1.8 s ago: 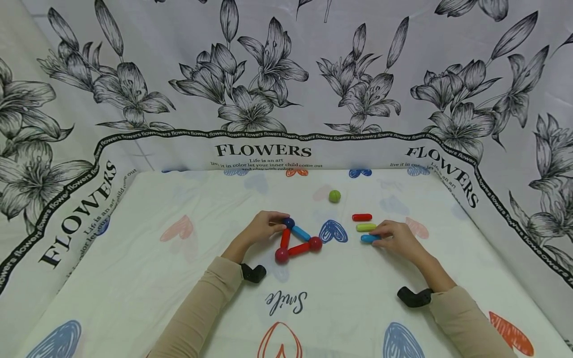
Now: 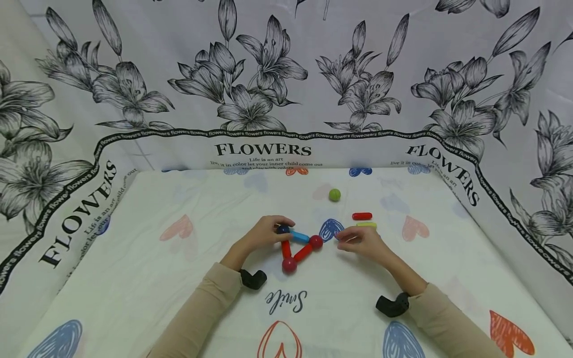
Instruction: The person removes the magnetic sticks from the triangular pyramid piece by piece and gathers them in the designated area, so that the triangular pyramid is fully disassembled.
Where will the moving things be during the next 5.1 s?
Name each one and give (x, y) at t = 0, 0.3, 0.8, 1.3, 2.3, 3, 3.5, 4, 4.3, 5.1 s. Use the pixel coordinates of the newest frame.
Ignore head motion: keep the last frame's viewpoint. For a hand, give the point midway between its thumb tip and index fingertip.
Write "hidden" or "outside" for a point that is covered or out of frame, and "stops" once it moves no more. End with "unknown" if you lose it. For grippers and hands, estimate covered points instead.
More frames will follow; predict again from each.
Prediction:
red magnetic ball: (316, 242) (316, 242) (317, 241) (317, 244) (317, 245) (315, 247) (315, 247) (316, 246) (316, 245) (332, 220)
left hand: (287, 233) (295, 237) (296, 239) (295, 239) (291, 238) (298, 255) (299, 256) (298, 259) (298, 259) (283, 258)
right hand: (332, 243) (320, 242) (308, 243) (308, 247) (308, 248) (306, 249) (306, 250) (307, 248) (308, 247) (324, 221)

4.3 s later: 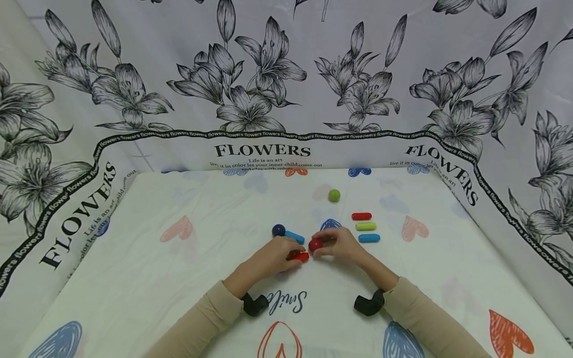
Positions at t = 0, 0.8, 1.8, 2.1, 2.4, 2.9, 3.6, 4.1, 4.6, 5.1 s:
red magnetic ball: (315, 246) (331, 221) (347, 201) (349, 197) stops
left hand: (298, 259) (283, 258) (269, 231) stops
right hand: (307, 247) (323, 221) (342, 198) (344, 195) (344, 193) (343, 193) (350, 191) (342, 199) (318, 219) (298, 232)

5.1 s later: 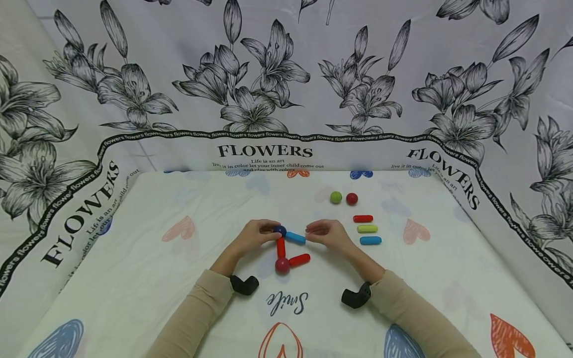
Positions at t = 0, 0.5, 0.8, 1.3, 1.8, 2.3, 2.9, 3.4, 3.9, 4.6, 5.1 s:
blue magnetic stick: (296, 238) (296, 237) (296, 236) (305, 237) (320, 240) (340, 241) (360, 246) (373, 249) (373, 248) (369, 239) (368, 239)
right hand: (300, 233) (289, 238) (289, 239) (299, 239) (316, 242) (336, 243) (355, 248) (369, 252) (369, 251) (367, 241) (366, 238)

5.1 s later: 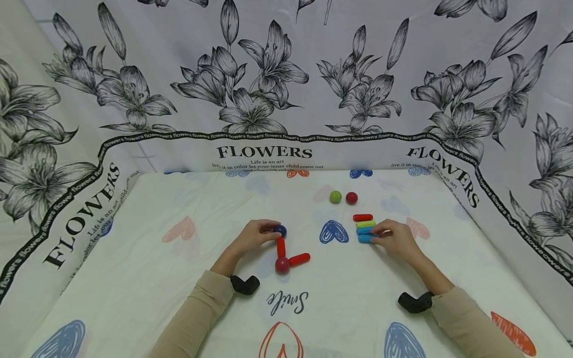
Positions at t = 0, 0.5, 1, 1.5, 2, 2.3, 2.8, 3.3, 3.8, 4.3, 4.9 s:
dark blue magnetic ball: (280, 231) (284, 231) (284, 232) (283, 232) (284, 232) (288, 232) (292, 231) (293, 231) (293, 230) (301, 220) (323, 213)
left hand: (274, 231) (278, 230) (276, 232) (274, 244) (278, 247) (282, 246) stops
right hand: (366, 237) (351, 238) (326, 243) (304, 243) (287, 233) (284, 231) (286, 231) (287, 231) (287, 230) (296, 219) (320, 212)

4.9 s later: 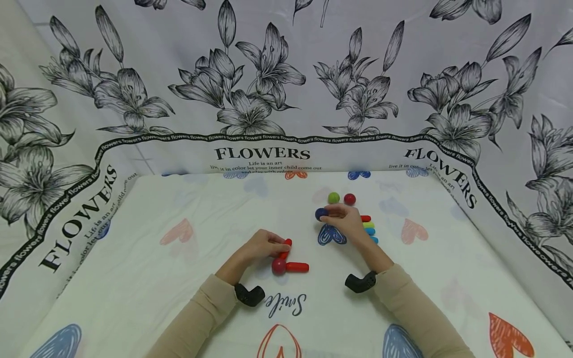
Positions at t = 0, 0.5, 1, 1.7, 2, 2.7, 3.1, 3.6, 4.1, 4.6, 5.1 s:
dark blue magnetic ball: (321, 215) (340, 209) (359, 203) (364, 199) stops
right hand: (317, 214) (337, 208) (355, 201) (362, 197) (362, 198) (362, 198) (368, 199) (359, 210) (340, 223) (317, 238) (297, 243)

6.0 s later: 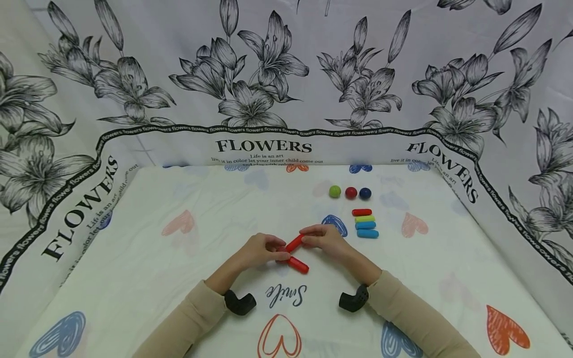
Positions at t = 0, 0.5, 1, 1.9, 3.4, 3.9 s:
red magnetic stick: (294, 244) (294, 243) (294, 243) (312, 233) (365, 244) (370, 244)
right hand: (295, 236) (291, 239) (288, 241) (304, 232) (357, 245) (364, 246)

